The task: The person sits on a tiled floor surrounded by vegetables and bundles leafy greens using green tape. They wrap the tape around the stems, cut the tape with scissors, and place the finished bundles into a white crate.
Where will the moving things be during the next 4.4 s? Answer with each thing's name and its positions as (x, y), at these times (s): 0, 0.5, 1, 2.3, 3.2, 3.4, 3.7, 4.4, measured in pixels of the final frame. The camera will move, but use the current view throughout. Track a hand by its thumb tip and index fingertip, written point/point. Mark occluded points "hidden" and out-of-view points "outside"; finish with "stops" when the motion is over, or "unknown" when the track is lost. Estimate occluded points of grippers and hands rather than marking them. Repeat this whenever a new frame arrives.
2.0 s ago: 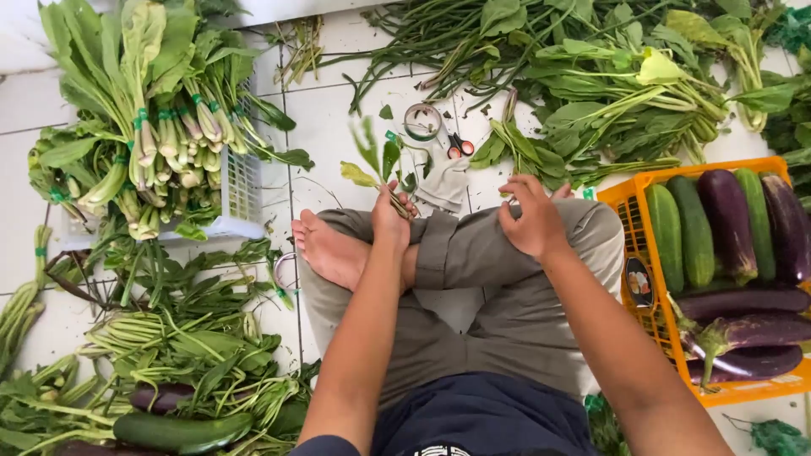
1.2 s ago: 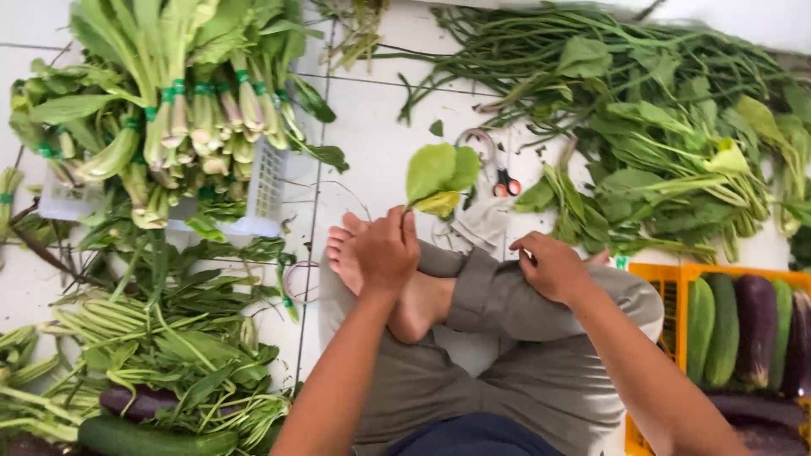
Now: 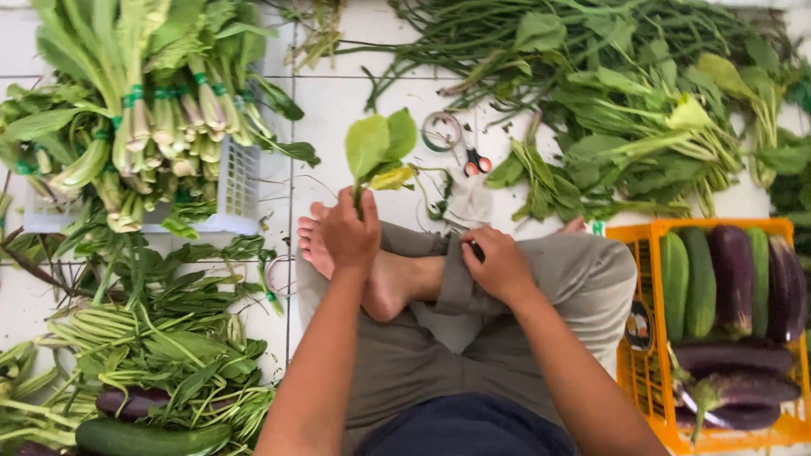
bunch of yellow-green leafy greens: (376, 155) (356, 132) (457, 121) (355, 207) (346, 201) (344, 201) (363, 211) (384, 237)
roll of green tape: (441, 130) (441, 130) (441, 130) (421, 242) (414, 236) (418, 241) (432, 257) (491, 297)
scissors with black and orange handles: (473, 156) (473, 156) (473, 156) (471, 220) (434, 196) (469, 195) (491, 213) (517, 292)
left hand: (366, 190)/(355, 192) (356, 174)/(362, 184) (442, 169)/(431, 152) (401, 262)/(377, 250) (389, 258)/(369, 244) (393, 260)/(373, 248) (405, 263)/(386, 255) (460, 278)/(446, 268)
right hand: (466, 247)/(464, 242) (531, 254)/(528, 250) (531, 249)/(529, 251) (492, 237)/(494, 224) (444, 212)/(446, 197) (476, 218)/(478, 197) (489, 239)/(497, 214) (501, 319)/(517, 289)

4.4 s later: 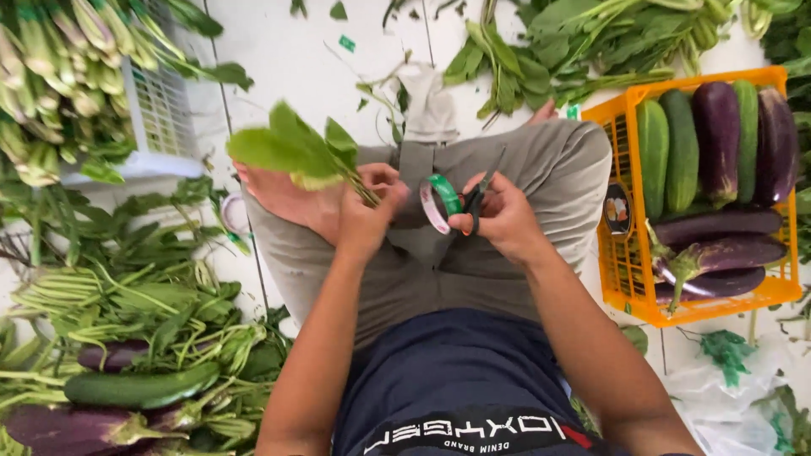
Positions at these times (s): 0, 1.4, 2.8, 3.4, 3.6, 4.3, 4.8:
bunch of yellow-green leafy greens: (310, 155) (434, 183) (444, 190) (438, 186) (439, 186) (444, 179) (450, 179)
roll of green tape: (441, 203) (430, 275) (434, 278) (434, 283) (431, 283) (433, 276) (433, 276)
scissors with black and orange handles: (479, 196) (452, 283) (480, 260) (476, 268) (475, 268) (540, 242) (540, 236)
left hand: (403, 188)/(388, 179) (417, 238)/(410, 212) (430, 252)/(426, 214) (423, 248)/(419, 221) (422, 248)/(409, 212) (421, 243)/(417, 223) (427, 241)/(410, 196)
right hand: (451, 224)/(467, 190) (435, 303)/(443, 277) (503, 275)/(487, 250) (496, 286)/(479, 259) (497, 282)/(482, 264) (551, 269)/(552, 248) (448, 246)/(447, 243)

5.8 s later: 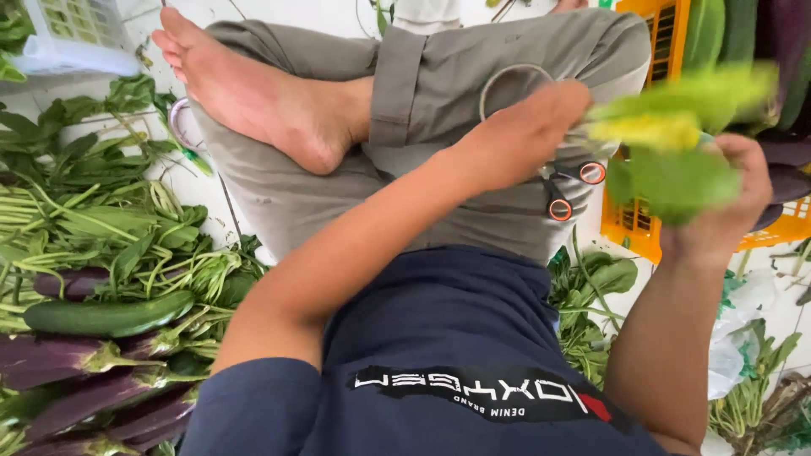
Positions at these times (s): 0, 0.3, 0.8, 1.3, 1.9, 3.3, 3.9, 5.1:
bunch of yellow-green leafy greens: (665, 133) (483, 30) (367, 127) (368, 146) (370, 188) (368, 180) (361, 153) (403, 67)
cut piece of green tape: (710, 147) (683, 145) (533, 135) (493, 140) (486, 148) (479, 156) (477, 159) (465, 158)
left hand: (568, 124)/(578, 119) (498, 51)/(510, 34) (475, 158)/(469, 129) (472, 152)/(466, 127) (473, 166)/(451, 158) (472, 164)/(453, 153) (461, 147)/(441, 133) (464, 138)/(472, 126)
right hand: (712, 150)/(715, 148) (696, 155)/(705, 153) (549, 154)/(557, 144) (508, 154)/(508, 142) (499, 156)/(487, 145) (496, 158)/(479, 148) (484, 163)/(481, 165) (464, 169)/(459, 144)

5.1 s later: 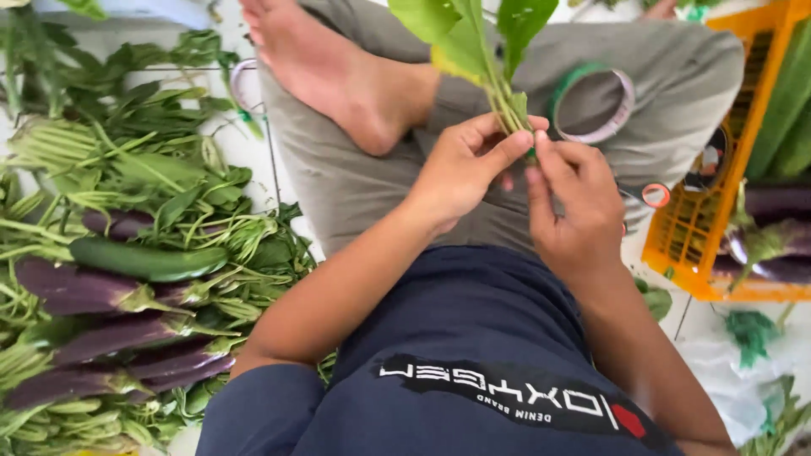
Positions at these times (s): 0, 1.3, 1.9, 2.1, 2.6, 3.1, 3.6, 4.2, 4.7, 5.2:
roll of green tape: (592, 104) (592, 104) (592, 104) (592, 104) (592, 104) (592, 104) (592, 104) (523, 147) (536, 161) (541, 180)
bunch of green leafy stalks: hidden hidden hidden hidden outside outside outside (442, 3) stops
left hand: (532, 133)/(539, 123) outside (377, 43)/(374, 22) (375, 32)/(376, 18) (376, 28)/(379, 18) (436, 27)/(427, 12) (429, 76)/(394, 36) (516, 180)/(505, 75) (495, 150)/(501, 103) (549, 199)/(547, 147)
right hand: (532, 165)/(533, 137) (670, 141)/(672, 121) outside outside outside outside (596, 106)/(640, 74) (546, 161)/(562, 131) (550, 205)/(570, 168) (555, 215)/(562, 183)

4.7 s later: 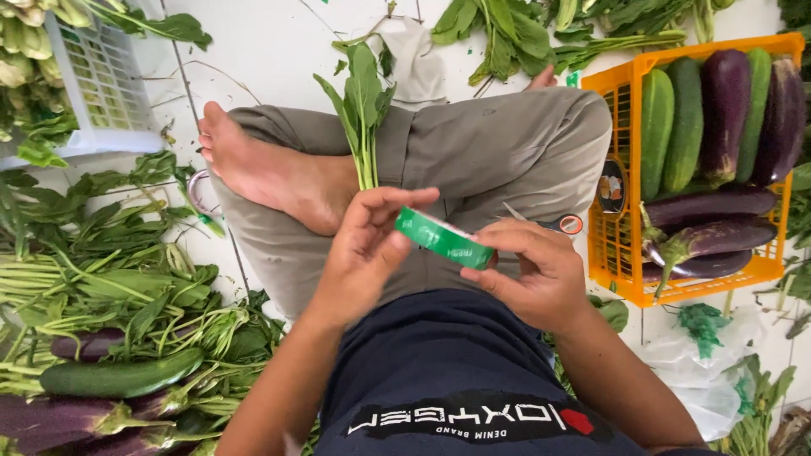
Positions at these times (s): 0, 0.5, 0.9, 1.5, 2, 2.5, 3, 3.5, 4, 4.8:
roll of green tape: (444, 238) (445, 256) (447, 235) (440, 228) (423, 248) (438, 287) (451, 261) (466, 248) (457, 244) (451, 224)
bunch of green leafy stalks: (361, 111) (361, 111) (361, 111) (361, 111) (361, 111) (361, 111) (361, 111) (376, 115) (394, 124) (483, 145)
left hand: (405, 237)/(407, 196) (445, 276)/(435, 237) (419, 255)/(417, 232) (399, 234)/(401, 238) (375, 211)/(380, 217) (424, 257)/(424, 251) (396, 205)/(392, 181) (378, 183)/(372, 186) (385, 197)/(409, 193) (417, 222)/(420, 188)
right hand: (464, 270)/(473, 238) (470, 278)/(471, 250) (472, 265)/(472, 244) (452, 261)/(459, 260) (432, 286)/(432, 267) (453, 259)/(441, 246) (461, 246)/(452, 240) (471, 238)/(465, 234) (449, 241)/(446, 242) (436, 209)/(447, 220)

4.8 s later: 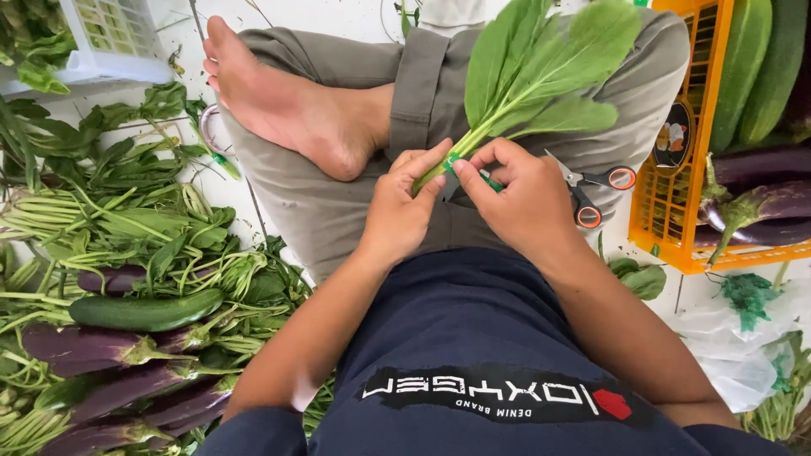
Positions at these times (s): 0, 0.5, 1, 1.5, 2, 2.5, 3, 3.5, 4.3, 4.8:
roll of green tape: (482, 180) (479, 178) (471, 174) (475, 175) (464, 166) (467, 169) (452, 173) (483, 134) (468, 132) (450, 154)
bunch of green leafy stalks: (526, 89) (522, 81) (512, 80) (528, 82) (504, 85) (516, 94) (424, 84) (322, 66) (319, 207) (396, 58)
left hand: (442, 178)/(449, 139) (446, 161)/(451, 139) (433, 148)/(438, 138) (429, 149)/(437, 149) (418, 148)/(420, 152) (443, 177)/(428, 162) (409, 153)/(431, 131) (394, 158)/(415, 138) (398, 169)/(411, 151) (403, 168)/(400, 147)
right hand: (466, 163)/(478, 176) (459, 162)/(475, 171) (455, 163)/(462, 156) (453, 159)/(451, 156) (438, 167)/(431, 157) (441, 165)/(441, 170) (436, 181)/(437, 149) (434, 165)/(433, 142) (436, 186)/(447, 190) (428, 177)/(431, 156)

